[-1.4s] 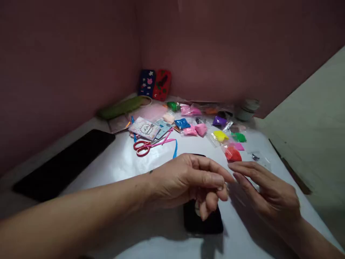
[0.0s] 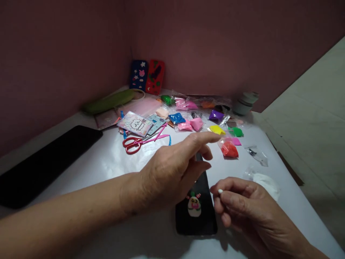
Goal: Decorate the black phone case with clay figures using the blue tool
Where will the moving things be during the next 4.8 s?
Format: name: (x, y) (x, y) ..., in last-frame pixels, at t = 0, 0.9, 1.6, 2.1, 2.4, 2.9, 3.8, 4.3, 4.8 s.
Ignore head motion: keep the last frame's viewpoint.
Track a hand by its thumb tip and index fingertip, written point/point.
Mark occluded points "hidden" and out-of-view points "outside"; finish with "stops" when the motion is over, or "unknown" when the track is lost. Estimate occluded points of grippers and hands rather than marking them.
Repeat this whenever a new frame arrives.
small white clay piece: (220, 191) (220, 194) (214, 190) (213, 189) (213, 189) (213, 192) (213, 195) (213, 192) hidden
left hand: (201, 164)/(217, 140) (218, 191)/(216, 198) (209, 190)/(210, 197) (210, 191)/(209, 195) (210, 192)/(208, 196) (210, 196)/(209, 195) (209, 197)/(205, 204) (208, 194)/(207, 197) (191, 155)/(185, 163)
right hand: (217, 193)/(213, 196) (212, 195)/(215, 205) (210, 193)/(210, 198) (210, 191)/(211, 203) (211, 190)/(212, 204) (212, 192)/(211, 203) (213, 197)/(212, 206) (212, 189)/(215, 202) (209, 186)/(212, 196)

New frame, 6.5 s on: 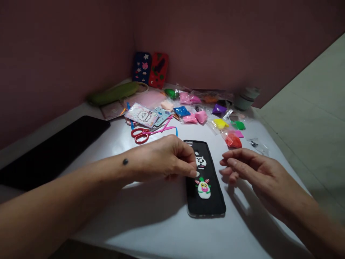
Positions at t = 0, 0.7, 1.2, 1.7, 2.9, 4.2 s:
small white clay piece: (198, 174) (189, 166) (201, 171) hidden (207, 168) (208, 172)
left hand: (200, 174)/(193, 179) (192, 168)/(188, 170) (196, 168)/(196, 172) (197, 165)/(193, 172) (201, 162)/(194, 134) (198, 167)/(201, 137)
right hand: (224, 157)/(221, 158) (214, 160)/(207, 158) (208, 175)/(208, 155) (212, 180)/(212, 157) (214, 175)/(214, 152) (211, 175)/(205, 148)

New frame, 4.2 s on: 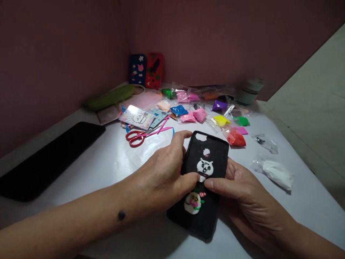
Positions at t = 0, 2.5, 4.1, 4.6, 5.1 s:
black phone case: (199, 185) (222, 164) (215, 160) stops
small white clay piece: (202, 178) (215, 155) stops
blue sculpting tool: (174, 132) (130, 141) (188, 145) (186, 146) (187, 148)
right hand: (203, 183)/(198, 151) (237, 169)/(223, 142) (230, 165)/(209, 132) (227, 165)/(211, 139) (223, 164)/(211, 143)

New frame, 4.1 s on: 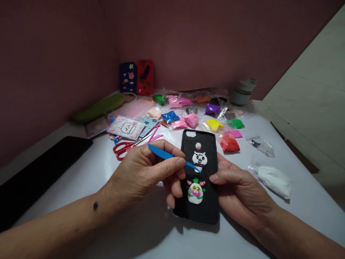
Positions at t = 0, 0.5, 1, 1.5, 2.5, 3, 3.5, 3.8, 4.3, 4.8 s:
left hand: (186, 159)/(185, 162) (187, 160)/(183, 163) (190, 164)/(186, 164) (190, 166)/(185, 169) (193, 169)/(188, 172) (193, 173)/(188, 175) (189, 165)/(185, 173) (188, 163)/(184, 171) stops
right hand: (213, 181)/(192, 144) (209, 181)/(194, 152) (206, 180)/(196, 155) (205, 179)/(195, 157) (205, 180)/(196, 159) (205, 180)/(196, 159) (206, 180)/(196, 157) (206, 180)/(196, 157) stops

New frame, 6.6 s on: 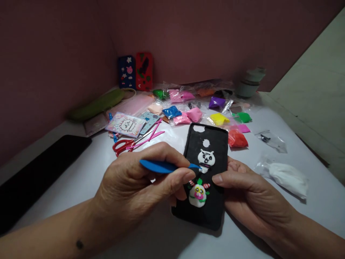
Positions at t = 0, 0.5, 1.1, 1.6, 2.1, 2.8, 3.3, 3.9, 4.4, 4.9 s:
left hand: (194, 174)/(191, 176) (191, 173)/(189, 178) (194, 175)/(192, 176) (193, 172)/(192, 174) (199, 176)/(196, 178) (198, 176)/(197, 180) (196, 176)/(192, 181) stops

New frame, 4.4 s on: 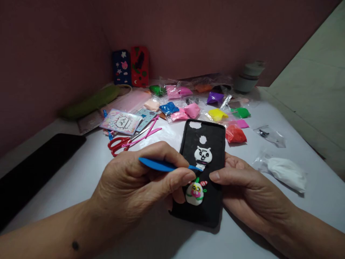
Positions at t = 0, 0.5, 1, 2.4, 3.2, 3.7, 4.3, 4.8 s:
left hand: (194, 172)/(192, 180) (194, 175)/(191, 178) (194, 173)/(192, 176) (193, 175)/(192, 177) (189, 171)/(189, 180) (187, 170)/(186, 180) (189, 168)/(188, 177) (185, 171)/(185, 181)

